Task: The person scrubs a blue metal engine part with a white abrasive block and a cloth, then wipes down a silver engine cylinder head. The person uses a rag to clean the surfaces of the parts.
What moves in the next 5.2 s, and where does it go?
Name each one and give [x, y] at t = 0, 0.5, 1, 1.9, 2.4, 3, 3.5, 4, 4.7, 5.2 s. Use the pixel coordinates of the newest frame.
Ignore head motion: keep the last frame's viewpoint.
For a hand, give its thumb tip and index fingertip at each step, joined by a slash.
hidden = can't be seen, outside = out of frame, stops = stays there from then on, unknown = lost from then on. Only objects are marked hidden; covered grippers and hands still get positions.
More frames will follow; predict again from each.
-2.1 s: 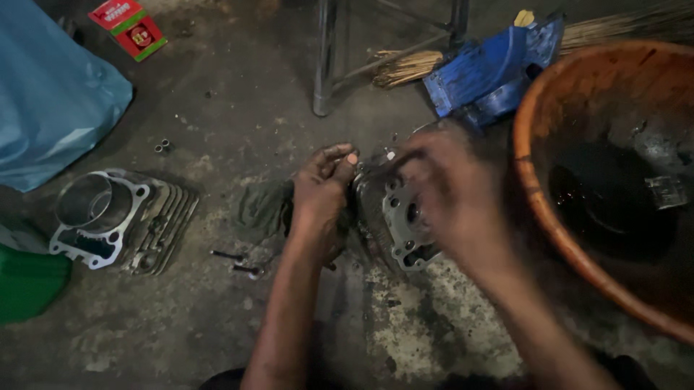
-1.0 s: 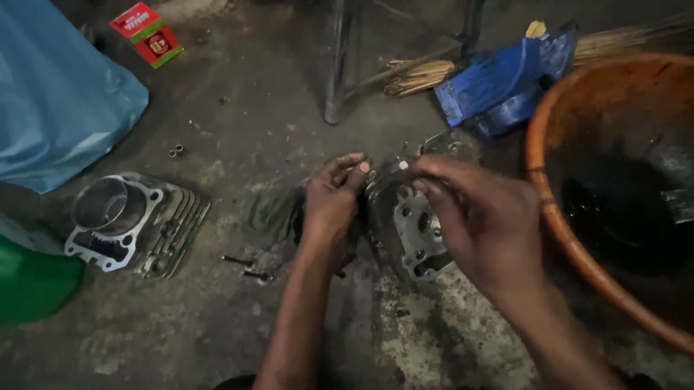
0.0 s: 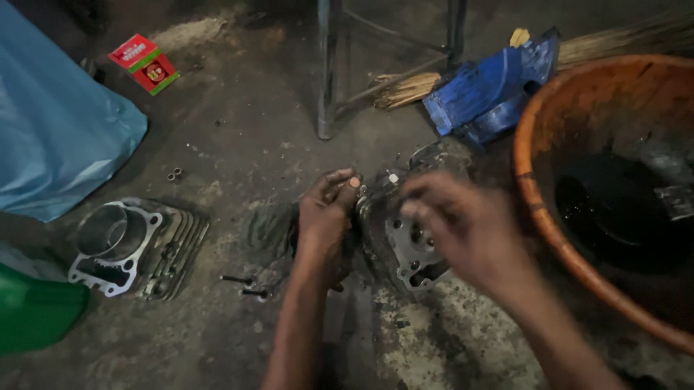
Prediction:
white-grey abrasive block: [406, 198] [406, 203] [443, 184] [454, 199] [423, 224] [426, 216] [428, 214] [427, 214] [426, 213] [418, 219]
right hand: [405, 206]/[405, 189] [404, 211]/[400, 191] [445, 187]/[441, 162] [459, 211]/[451, 192] [411, 230]/[411, 222] [411, 222]/[413, 210] [417, 216]/[422, 207] [413, 217]/[418, 208] [408, 217]/[417, 210] [399, 226]/[408, 219]

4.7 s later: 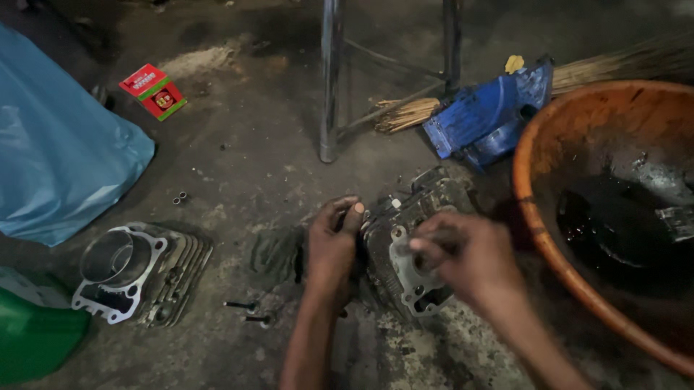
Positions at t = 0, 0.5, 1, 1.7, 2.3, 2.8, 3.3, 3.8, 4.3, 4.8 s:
right hand: [412, 244]/[420, 236] [403, 252]/[412, 245] [405, 253]/[411, 248] [421, 242]/[427, 231] [422, 244]/[426, 234] [419, 243]/[424, 232] [412, 246]/[416, 238] [415, 247]/[421, 236] [421, 240]/[429, 227] [408, 248]/[416, 236]

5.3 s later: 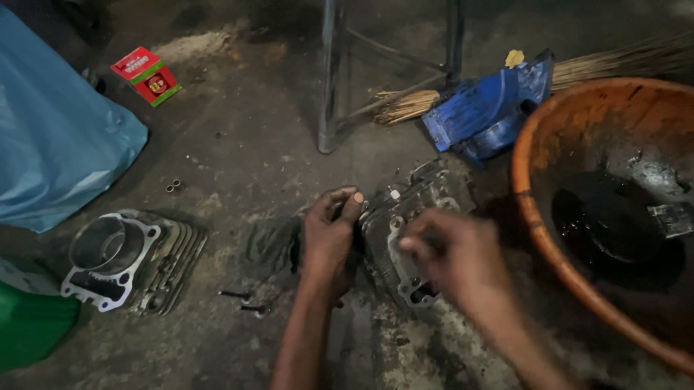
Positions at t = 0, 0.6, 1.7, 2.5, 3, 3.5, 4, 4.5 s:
white-grey abrasive block: [421, 238] [408, 226] [403, 280] [410, 292] [410, 287] [400, 285] [409, 299] [409, 290]
left hand: [358, 197]/[356, 189] [357, 197]/[354, 191] [358, 197]/[355, 190] [355, 197]/[347, 184] [360, 196]/[367, 200] stops
right hand: [410, 239]/[417, 228] [405, 244]/[407, 220] [412, 297]/[416, 292] [420, 312]/[418, 300] [421, 302]/[419, 294] [411, 300]/[411, 291] [420, 306]/[412, 292] [417, 301]/[418, 295]

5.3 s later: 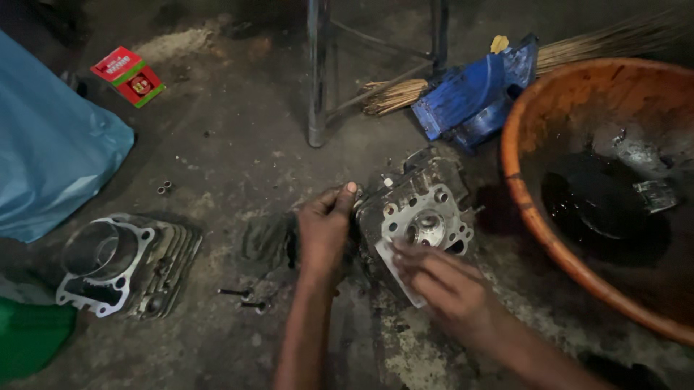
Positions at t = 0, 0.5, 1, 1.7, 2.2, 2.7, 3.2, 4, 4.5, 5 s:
white-grey abrasive block: [399, 272] [403, 279] [405, 277] [404, 279] [397, 271] [493, 215] [478, 211] [478, 204] [482, 215] [479, 218]
right hand: [412, 285]/[412, 281] [408, 284]/[411, 282] [411, 281]/[412, 277] [410, 281]/[410, 273] [403, 279]/[401, 269] [494, 228]/[492, 215] [484, 222]/[475, 209] [477, 207]/[484, 182] [480, 214]/[488, 192] [475, 216]/[488, 204]

